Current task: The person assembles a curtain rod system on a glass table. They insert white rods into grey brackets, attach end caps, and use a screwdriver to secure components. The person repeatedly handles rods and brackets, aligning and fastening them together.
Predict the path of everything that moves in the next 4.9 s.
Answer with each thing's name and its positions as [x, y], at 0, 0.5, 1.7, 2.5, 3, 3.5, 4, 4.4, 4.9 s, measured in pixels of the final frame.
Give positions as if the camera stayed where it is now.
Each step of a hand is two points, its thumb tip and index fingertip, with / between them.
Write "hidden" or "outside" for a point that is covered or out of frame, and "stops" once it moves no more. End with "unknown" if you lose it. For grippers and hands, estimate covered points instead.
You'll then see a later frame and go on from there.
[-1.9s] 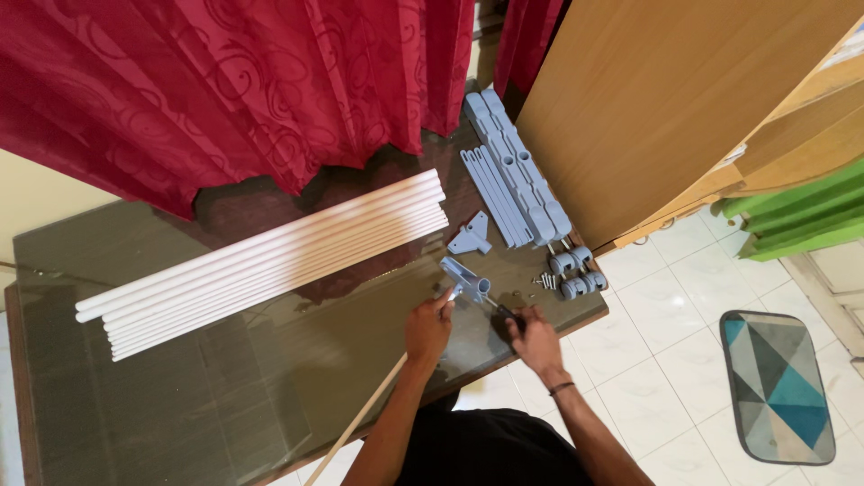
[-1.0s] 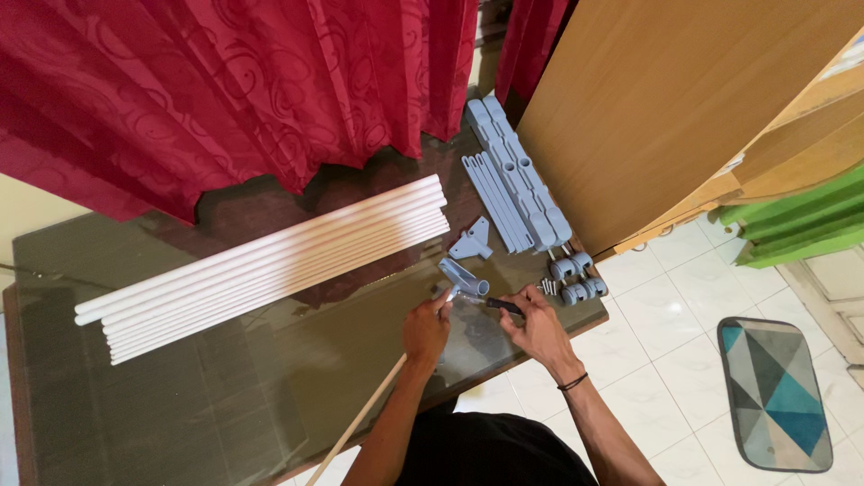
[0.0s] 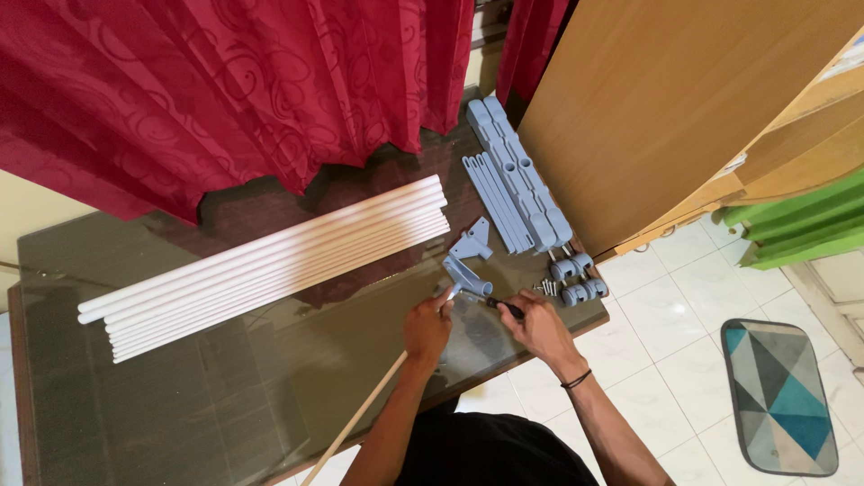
thin white rod: [371, 396] [367, 396] [363, 400] [357, 399] [354, 399] [349, 395] [337, 397] [347, 395] [338, 397]
right hand: [501, 311]/[503, 300] [498, 314]/[498, 297] [498, 318]/[501, 313] [488, 320]/[498, 316] [492, 322]/[496, 317] [492, 318]/[491, 318] [494, 315]/[492, 325] [489, 315]/[497, 328] [491, 321]/[498, 317]

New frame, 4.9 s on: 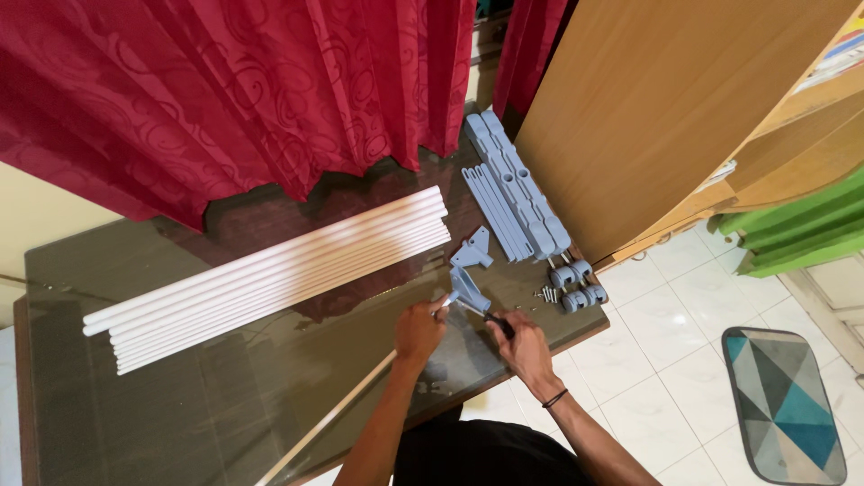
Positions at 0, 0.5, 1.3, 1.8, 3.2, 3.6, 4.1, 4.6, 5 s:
thin white rod: [343, 404] [340, 401] [330, 401] [327, 400] [309, 401] [304, 402] [301, 403] [292, 403] [285, 402]
grey plastic bracket: [467, 292] [465, 290] [465, 289] [465, 289] [469, 292] [467, 294] [464, 294] [464, 302] [473, 315]
left hand: [442, 309]/[448, 297] [442, 309]/[446, 293] [441, 306]/[445, 293] [441, 307]/[446, 295] [443, 308]/[450, 293] [447, 309]/[446, 297] [448, 311]/[445, 302] [451, 317]/[447, 310] [460, 327]/[458, 322]
right hand: [492, 326]/[499, 321] [490, 326]/[500, 322] [481, 328]/[493, 326] [483, 323]/[489, 322] [486, 322]/[490, 328] [493, 318]/[485, 333] [490, 322]/[488, 327] [504, 334]/[505, 321] [508, 330]/[510, 313]

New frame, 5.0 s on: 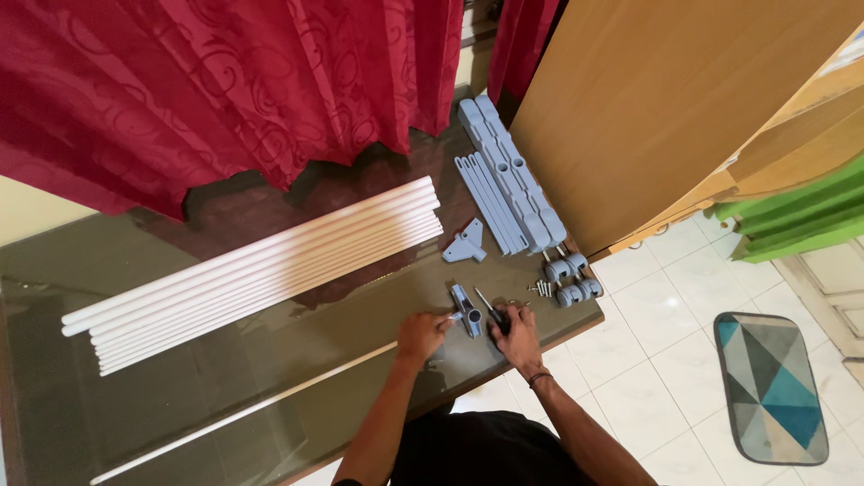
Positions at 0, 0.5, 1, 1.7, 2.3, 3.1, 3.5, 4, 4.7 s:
thin white rod: [273, 400] [288, 390] [356, 369] [356, 369] [356, 369] [356, 369] [356, 369] [356, 369] [294, 389]
grey plastic bracket: [464, 311] [469, 310] [482, 323] [482, 323] [482, 323] [482, 323] [482, 323] [482, 323] [472, 318]
small metal screw: [511, 301] [511, 301] [511, 301] [511, 301] [512, 297] [514, 298] [515, 298] [488, 277] hidden
left hand: [452, 322]/[449, 317] [456, 321]/[454, 314] [468, 293]/[469, 282] [509, 297]/[504, 291] [509, 292]/[514, 292] [513, 297]/[516, 290] [520, 293]/[518, 289] [498, 268]/[491, 266] [407, 332]/[415, 331]
right hand: [500, 325]/[502, 308] [530, 311]/[535, 307] [528, 308]/[531, 305] [527, 308]/[532, 301] [522, 301]/[528, 301] [527, 308]/[529, 298] [525, 307]/[530, 299] [534, 307]/[535, 301] [471, 270]/[481, 264]

